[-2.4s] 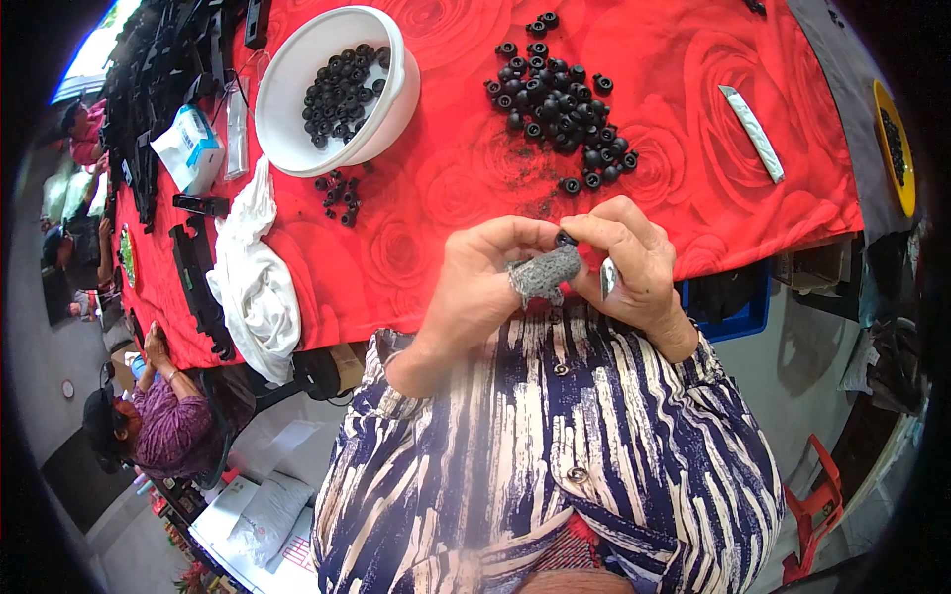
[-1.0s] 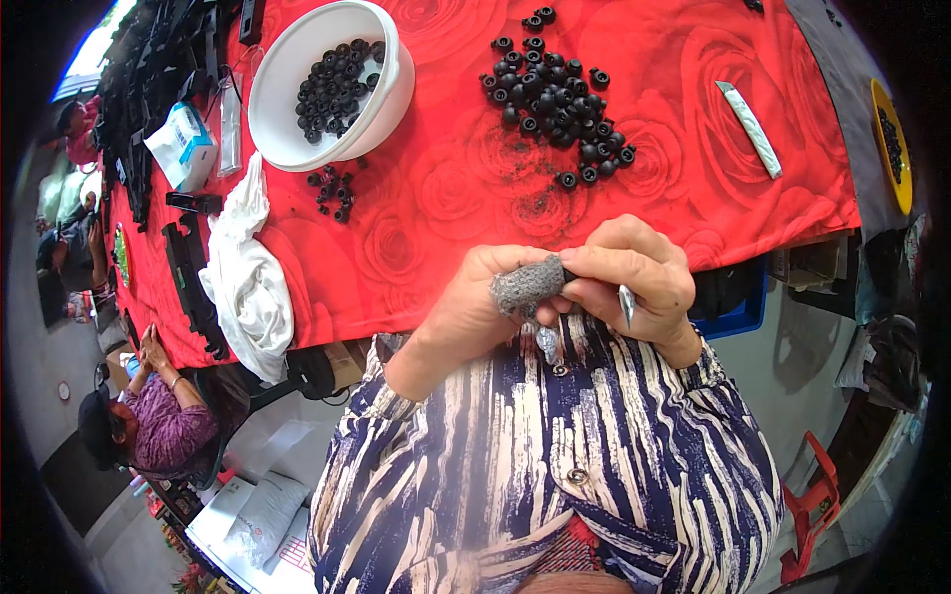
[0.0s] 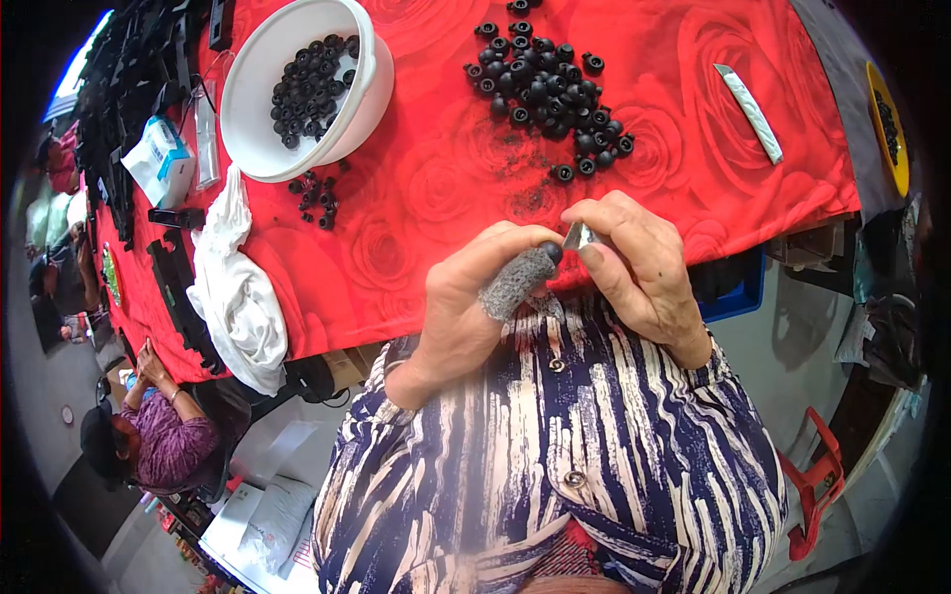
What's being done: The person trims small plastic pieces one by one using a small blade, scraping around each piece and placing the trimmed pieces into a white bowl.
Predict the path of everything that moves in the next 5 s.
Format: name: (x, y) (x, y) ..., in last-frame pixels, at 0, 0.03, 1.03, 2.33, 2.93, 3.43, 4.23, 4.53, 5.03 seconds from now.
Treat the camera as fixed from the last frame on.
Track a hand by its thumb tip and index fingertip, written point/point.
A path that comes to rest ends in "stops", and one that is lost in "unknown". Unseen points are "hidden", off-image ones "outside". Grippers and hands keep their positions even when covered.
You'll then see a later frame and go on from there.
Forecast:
small blade with wrapped handle: (578, 235) (577, 235) (567, 234) (565, 239) (592, 253) (581, 269) (594, 249) (612, 253) (617, 259)
small round black plastic piece: (553, 252) (551, 252) (552, 251) (550, 252) (544, 243) (552, 243) (575, 244) stops
left hand: (544, 270)/(554, 239) (544, 270)/(554, 238) (539, 266)/(553, 240) (541, 267)/(555, 245) (529, 251)/(550, 237) (534, 241)/(554, 252) (544, 245)/(563, 242) (556, 253)/(576, 256) (553, 244)/(575, 247)
right hand: (585, 248)/(577, 218) (583, 248)/(576, 218) (573, 248)/(568, 222) (571, 251)/(566, 229) (565, 270)/(563, 224) (560, 265)/(557, 233) (567, 265)/(560, 228) (570, 278)/(567, 243) (566, 263)/(583, 236)

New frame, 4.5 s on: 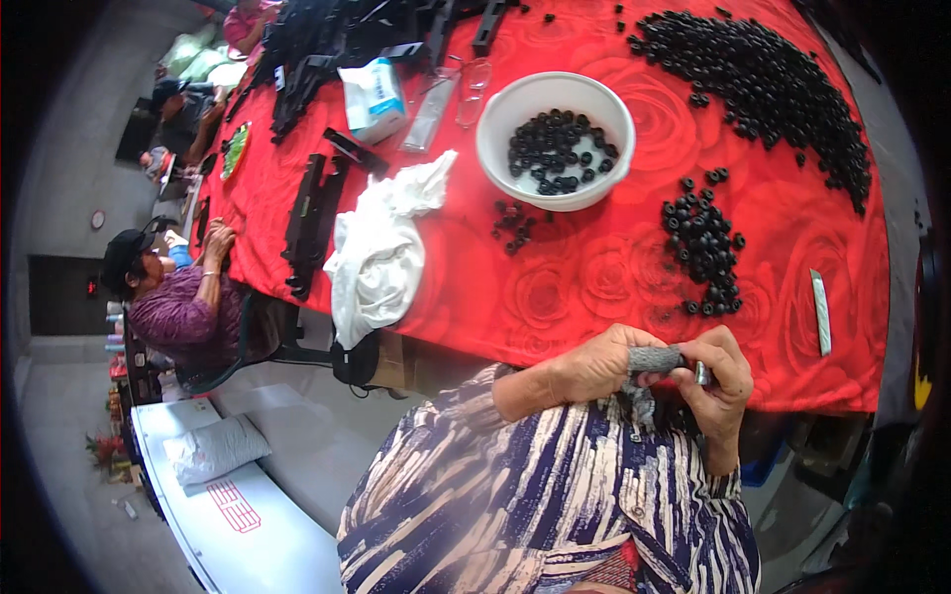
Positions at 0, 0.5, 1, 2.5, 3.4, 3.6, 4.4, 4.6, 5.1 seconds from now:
small blade with wrapped handle: (701, 373) (703, 378) (687, 387) (717, 369) (692, 391) (698, 395) (696, 426) (719, 420) (690, 365)
small round black plastic piece: (689, 307) (689, 307) (689, 307) hidden (676, 359) (678, 362) (683, 377) (677, 370) (674, 372)
left hand: (665, 358)/(674, 367) (668, 350)/(678, 360) (661, 358)/(666, 366) (680, 316)/(687, 300) (658, 355)/(668, 359) (658, 353)/(671, 358) (662, 373)/(680, 370) (660, 370)/(674, 364) (658, 379)/(678, 363)
right hand: (665, 380)/(678, 352) (669, 367)/(689, 353) (658, 367)/(680, 347) (702, 344)/(712, 340) (666, 374)/(681, 343) (664, 375)/(684, 348) (664, 395)/(691, 369) (686, 383)/(707, 360) (687, 376)/(692, 353)

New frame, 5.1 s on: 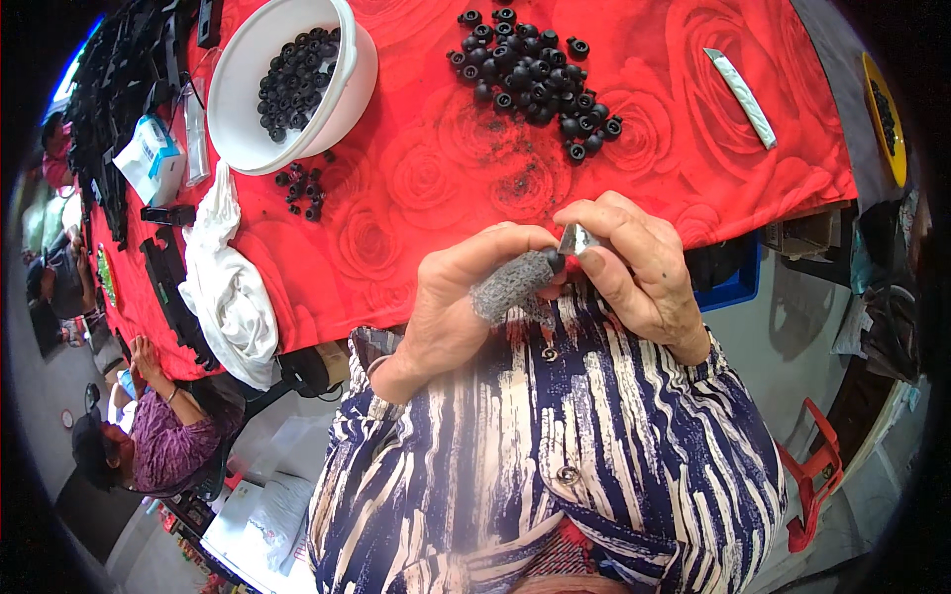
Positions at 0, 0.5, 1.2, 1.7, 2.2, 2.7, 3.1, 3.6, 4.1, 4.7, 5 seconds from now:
small blade with wrapped handle: (575, 239) (567, 241) (583, 225) (559, 231) (560, 235) (563, 255) (562, 258) (605, 295) (622, 219) stops
small round black plastic piece: (554, 261) (552, 260) (534, 227) (547, 253) (549, 257) (547, 258) (546, 242) (543, 245) hidden hidden hidden
small round black plastic piece: (575, 151) (575, 151) (575, 151) (575, 151) (575, 151) (575, 151) (575, 151) (575, 151) (575, 151) (567, 189) (562, 208)
left hand: (539, 278)/(558, 242) (531, 276)/(550, 242) (521, 237)/(534, 223) (532, 253)/(546, 241) (529, 256)/(548, 245) (526, 251)/(543, 242) (523, 233)/(541, 239) (512, 241)/(530, 245) (298, 105)/(289, 81) (560, 162)/(566, 135) (514, 188)/(529, 180)
right hand: (579, 255)/(571, 222) (574, 256)/(567, 225) (580, 242)/(577, 212) (569, 245)/(560, 213) (569, 252)/(560, 220) (573, 267)/(563, 241) (552, 266)/(547, 222) (551, 262)/(568, 256) (594, 199)/(610, 192) stops

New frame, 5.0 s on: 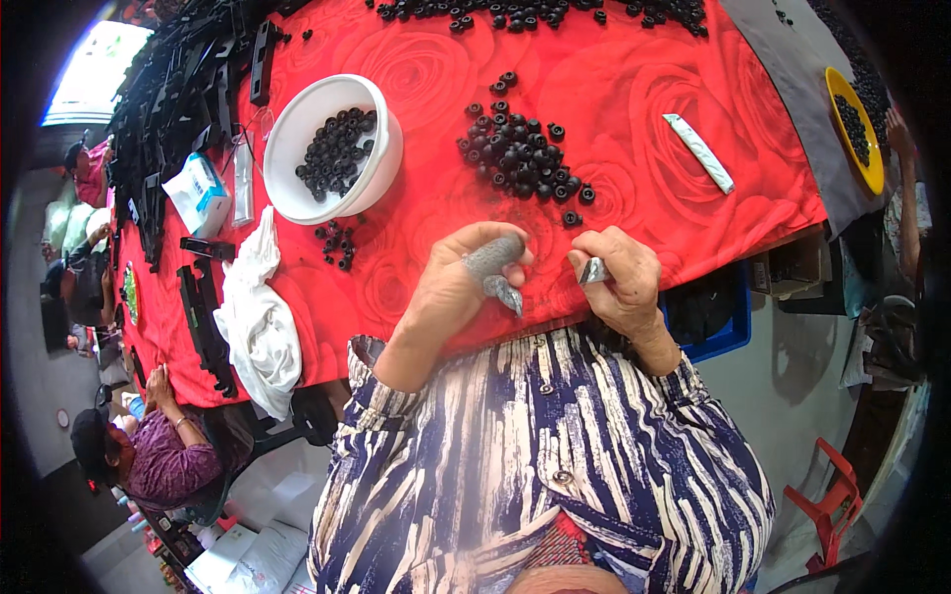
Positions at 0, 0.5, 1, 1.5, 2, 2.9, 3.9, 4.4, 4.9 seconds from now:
small blade with wrapped handle: (593, 270) (568, 290) (588, 340) (598, 349) (591, 291) (556, 290) (552, 296) (558, 303) (580, 329)
small round black plastic piece: (545, 262) (539, 287) (544, 314) (547, 313) (543, 300) (550, 308) (543, 310) (540, 296) (535, 295)
left hand: (507, 246)/(520, 241) (522, 279)/(539, 273) (524, 314)/(548, 304) (522, 315)/(545, 307) (529, 307)/(546, 289) (527, 310)/(544, 292) (524, 309)/(542, 298) (520, 290)/(544, 286) (520, 295)/(542, 292)
right hand: (573, 259)/(580, 247) (539, 302)/(533, 273) (542, 330)/(541, 298) (545, 331)/(550, 302) (551, 317)/(566, 263) (564, 302)/(553, 281) (556, 309)/(550, 283) (546, 316)/(539, 278) (539, 309)/(551, 295)

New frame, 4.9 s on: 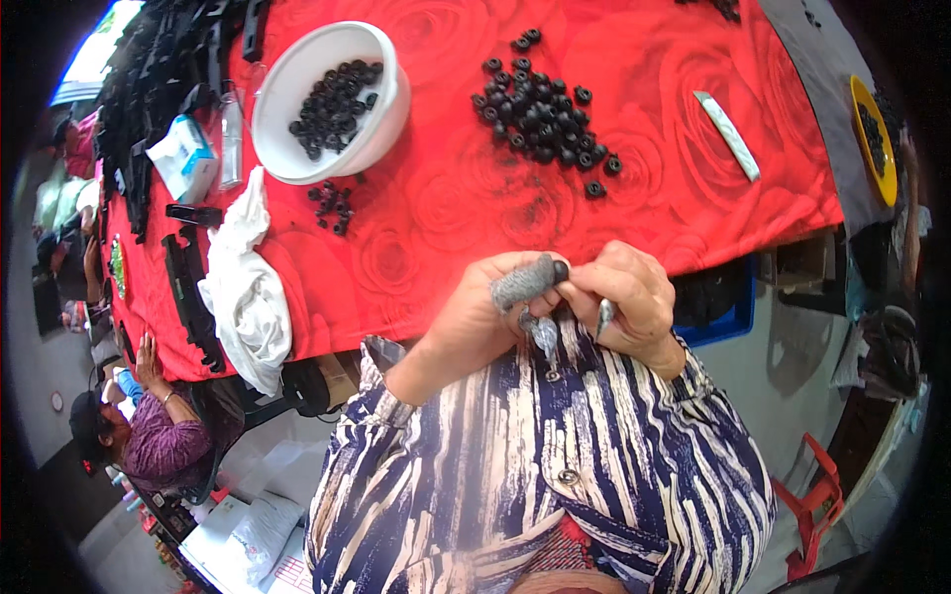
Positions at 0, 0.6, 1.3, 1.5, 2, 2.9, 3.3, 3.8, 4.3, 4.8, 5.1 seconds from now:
small blade with wrapped handle: (605, 313) (645, 247) (651, 246) (631, 259) (600, 301) (598, 310) (598, 323) (608, 248) (576, 260) stops
small round black plastic piece: (594, 190) (594, 190) (575, 220) (568, 230) (562, 291) (558, 288) (560, 283) (559, 270) (562, 276) stops
left hand: (542, 271)/(565, 270) (323, 115)/(319, 89) (584, 213)/(582, 200) (544, 224)/(562, 220) (551, 279)/(563, 285) (538, 285)/(556, 286) (538, 279)/(563, 275) (544, 275)/(562, 259) stops
right hand: (561, 288)/(578, 274) (619, 227)/(632, 222) (624, 229)/(635, 218) (593, 254)/(604, 224) (560, 309)/(559, 277) (555, 310)/(556, 274) (560, 296)/(564, 262) (592, 270)/(590, 224) (589, 271)/(574, 243) (583, 273)/(578, 246) (583, 276)/(576, 251)

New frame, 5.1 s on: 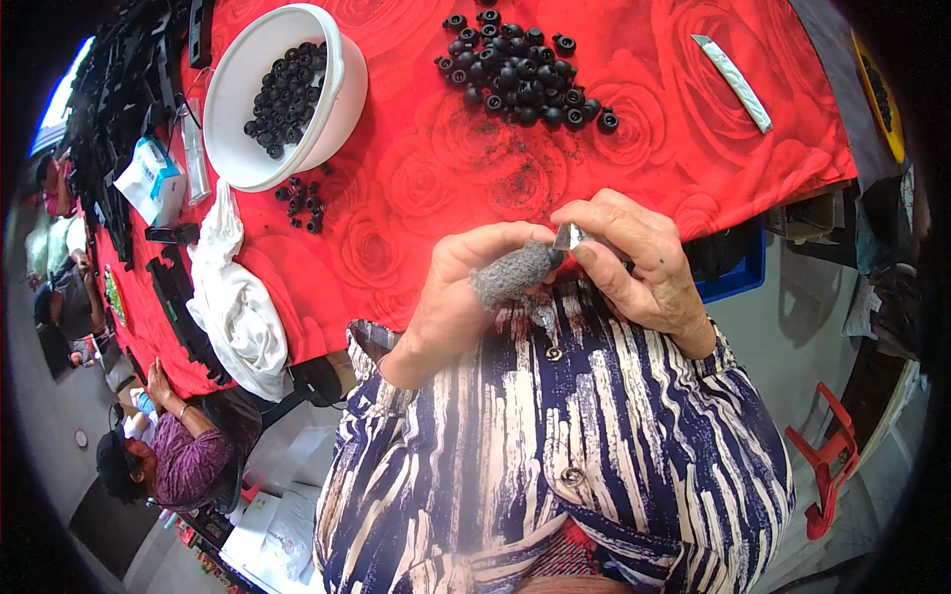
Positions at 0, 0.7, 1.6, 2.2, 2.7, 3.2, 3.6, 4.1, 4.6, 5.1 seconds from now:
small blade with wrapped handle: (568, 236) (561, 235) (582, 285) (599, 241) (566, 238) (590, 239) (608, 267) (611, 294) (620, 315) (570, 243)
small round black plastic piece: (554, 257) (550, 252) (551, 253) (548, 252) (555, 257) (559, 249) (556, 274) (558, 277) (554, 273) (554, 267)
left hand: (528, 262)/(549, 237) (526, 252)/(547, 230) (535, 248)/(564, 257) (520, 256)/(549, 237) (527, 254)/(555, 238) (550, 274)/(551, 233) (528, 257)/(539, 240) (542, 275)/(554, 272) (536, 281)/(556, 262) (540, 281)/(556, 259)
right hand: (578, 251)/(567, 223) (569, 249)/(563, 215) (548, 272)/(553, 240) (583, 264)/(577, 222) (577, 249)/(565, 222) (562, 262)/(553, 237) (559, 296)/(558, 261) (558, 297)/(549, 267) (557, 292)/(569, 270) (582, 258)/(565, 226)

